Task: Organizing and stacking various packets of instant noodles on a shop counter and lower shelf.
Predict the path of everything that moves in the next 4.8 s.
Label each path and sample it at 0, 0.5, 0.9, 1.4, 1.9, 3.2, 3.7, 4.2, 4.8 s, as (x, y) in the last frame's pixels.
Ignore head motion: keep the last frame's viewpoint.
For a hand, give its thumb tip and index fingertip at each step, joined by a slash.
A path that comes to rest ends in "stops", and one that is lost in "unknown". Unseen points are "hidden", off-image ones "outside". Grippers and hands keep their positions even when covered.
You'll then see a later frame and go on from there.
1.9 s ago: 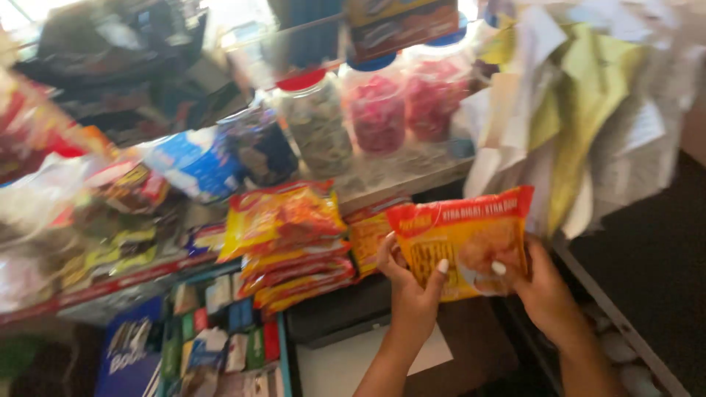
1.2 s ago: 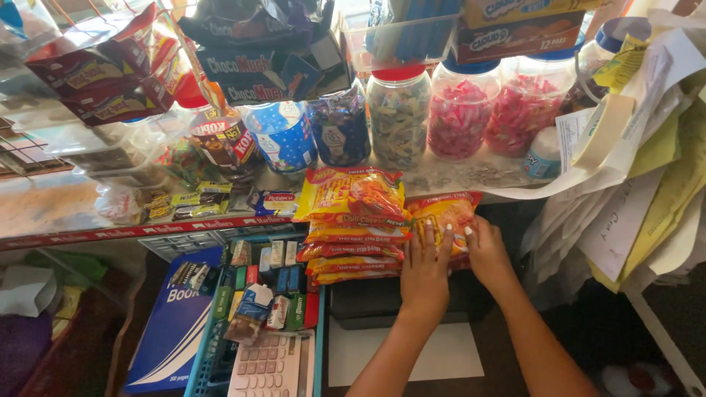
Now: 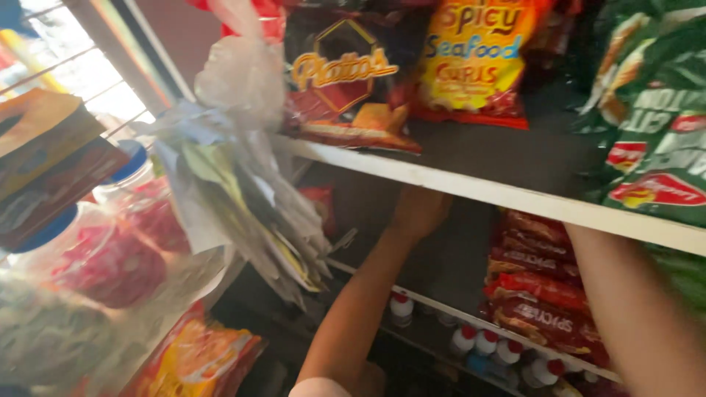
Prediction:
yellow Xtra Big noodle packet: hidden hidden (440, 201) (288, 349) (192, 341) hidden hidden hidden hidden
maroon spicy beef noodle packet: (546, 325) (546, 325) (546, 325) (546, 325) (546, 325) (546, 325) (546, 325) (546, 325) (564, 317)
left hand: (451, 195)/(449, 185) (459, 181)/(459, 169) (435, 204)/(437, 187) (292, 356)/(281, 342) (249, 360)/(200, 340) (471, 311)/(484, 285) (550, 228)/(545, 217) (616, 341)/(637, 302) (512, 326)/(523, 290)
right hand: (502, 200)/(497, 192) (532, 173)/(528, 166) (494, 180)/(493, 173) (332, 322)/(298, 271) (230, 273)/(218, 259) (500, 314)/(490, 277) outside (688, 358)/outside (572, 351)/(583, 313)

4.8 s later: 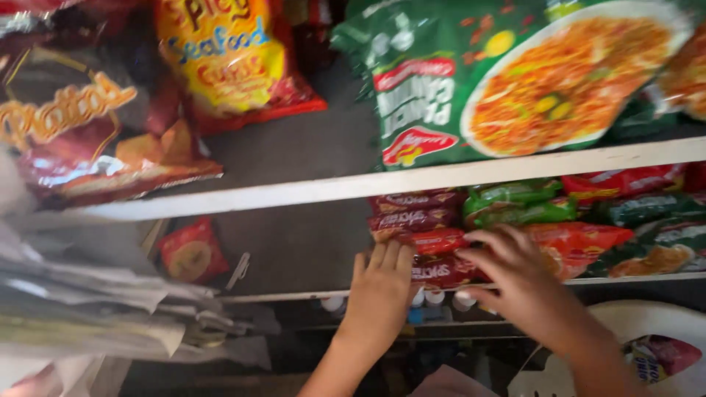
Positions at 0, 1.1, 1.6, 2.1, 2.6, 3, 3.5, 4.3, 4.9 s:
maroon spicy beef noodle packet: (439, 271) (318, 339) outside outside outside outside outside stops
maroon spicy beef noodle packet: (414, 221) hidden hidden hidden hidden hidden hidden (398, 226) (393, 240)
left hand: (415, 287)/(412, 251) (333, 334)/(316, 323) outside outside outside outside outside (387, 237)/(363, 215) (357, 261)/(349, 245)
right hand: (468, 286)/(466, 248) (365, 294)/(348, 256) (294, 377)/(277, 355) outside/(232, 381) outside outside (280, 386)/(249, 360) (426, 241)/(421, 207) (429, 246)/(433, 227)

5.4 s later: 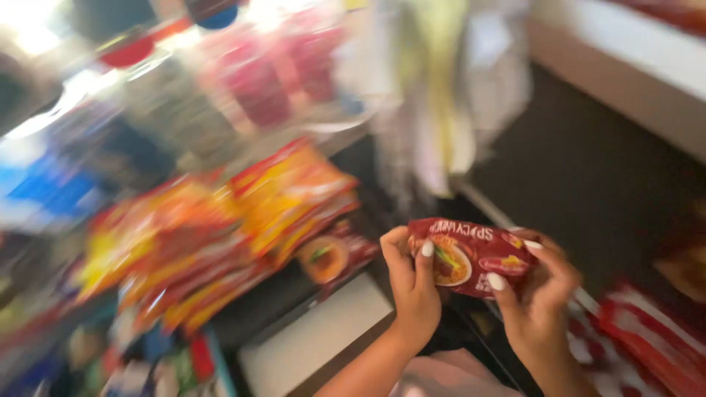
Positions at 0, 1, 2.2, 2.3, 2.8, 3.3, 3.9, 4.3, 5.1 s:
maroon spicy beef noodle packet: (469, 259) (332, 253) (341, 258) (341, 258) (341, 258) (341, 258) (341, 258) hidden hidden
maroon spicy beef noodle packet: outside outside outside outside outside outside (494, 238) (366, 255) (330, 256)
left hand: (429, 249)/(423, 237) (350, 283)/(313, 253) (481, 273)/(489, 253) (524, 269)/(540, 249) (654, 261)/(665, 221) (652, 276)/(652, 244) (471, 251)/(433, 215) (380, 299)/(357, 263) (351, 293)/(322, 261)
right hand: (493, 275)/(541, 248) (357, 247)/(348, 220) (514, 268)/(507, 250) (571, 277)/(566, 257) outside outside (527, 253)/(532, 220) (403, 249)/(389, 221) (358, 245)/(345, 225)

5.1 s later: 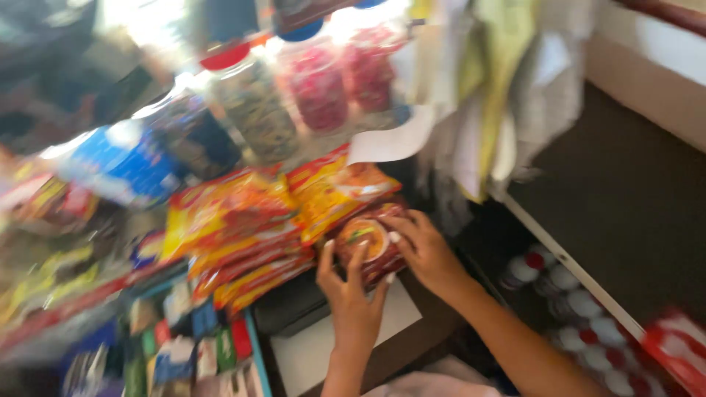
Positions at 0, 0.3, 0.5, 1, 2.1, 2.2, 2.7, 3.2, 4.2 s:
maroon spicy beef noodle packet: (373, 240) (390, 241) (419, 232) (419, 232) hidden hidden hidden hidden hidden
left hand: (387, 281)/(364, 244) (396, 276)/(377, 244) (422, 276)/(405, 250) (504, 308)/(491, 285) outside outside unknown
right hand: (398, 237)/(388, 217) (419, 240)/(415, 216) (454, 248)/(457, 222) (547, 316)/(560, 291) unknown

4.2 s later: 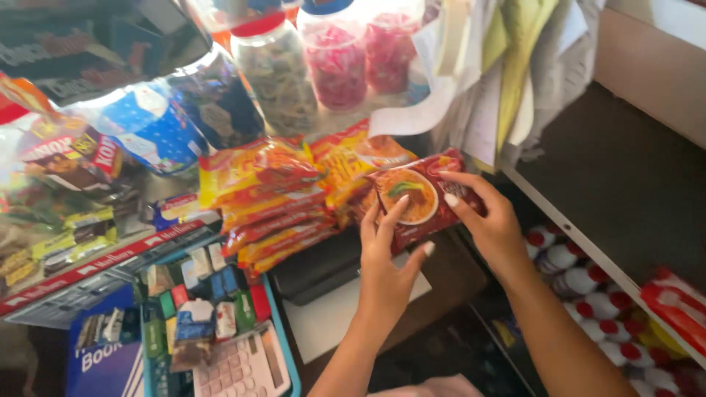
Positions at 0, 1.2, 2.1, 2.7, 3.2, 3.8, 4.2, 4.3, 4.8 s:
maroon spicy beef noodle packet: (425, 198) (396, 193) stops
green Pancit Canton noodle packet: outside outside outside outside outside (336, 280) (322, 263) (322, 263) (317, 260)
left hand: (428, 249)/(404, 201) (555, 287)/(563, 251) outside outside (638, 384)/(635, 358) (332, 305)/(280, 284) (328, 302)/(308, 274) (328, 299)/(308, 273) (329, 299)/(302, 265)
right hand: (453, 204)/(447, 181) (617, 288)/(620, 269) outside outside outside (368, 309)/(363, 268) (353, 283)/(340, 256) stops

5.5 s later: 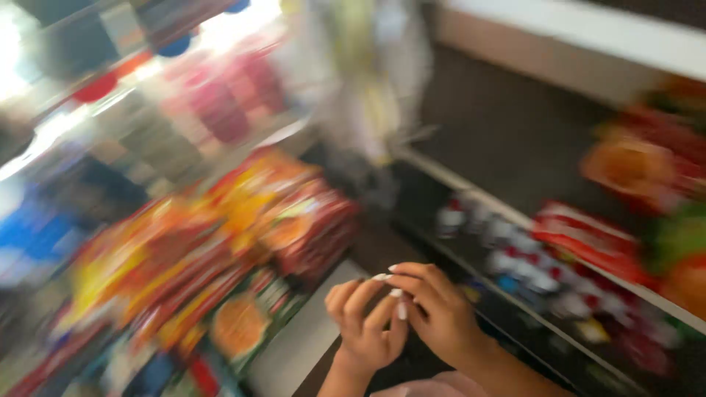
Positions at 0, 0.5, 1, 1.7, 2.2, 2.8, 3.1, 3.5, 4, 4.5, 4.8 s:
green Pancit Canton noodle packet: hidden hidden hidden (522, 272) (309, 328) (283, 319) (256, 310) (256, 308) (253, 306) hidden hidden
left hand: (400, 306)/(393, 297) outside outside (503, 291)/(467, 256) (282, 366)/(244, 347) (270, 364)/(230, 327) (265, 337)/(239, 314) (263, 335)/(238, 312) (261, 339)/(241, 330) (529, 289)/(536, 267) outside
right hand: (405, 297)/(394, 278) outside outside (561, 272)/(558, 248) (358, 312)/(345, 291) (332, 310)/(326, 284) (305, 326)/(284, 288) (310, 313)/(278, 289) (359, 311)/(343, 293) (605, 297)/(600, 281) outside

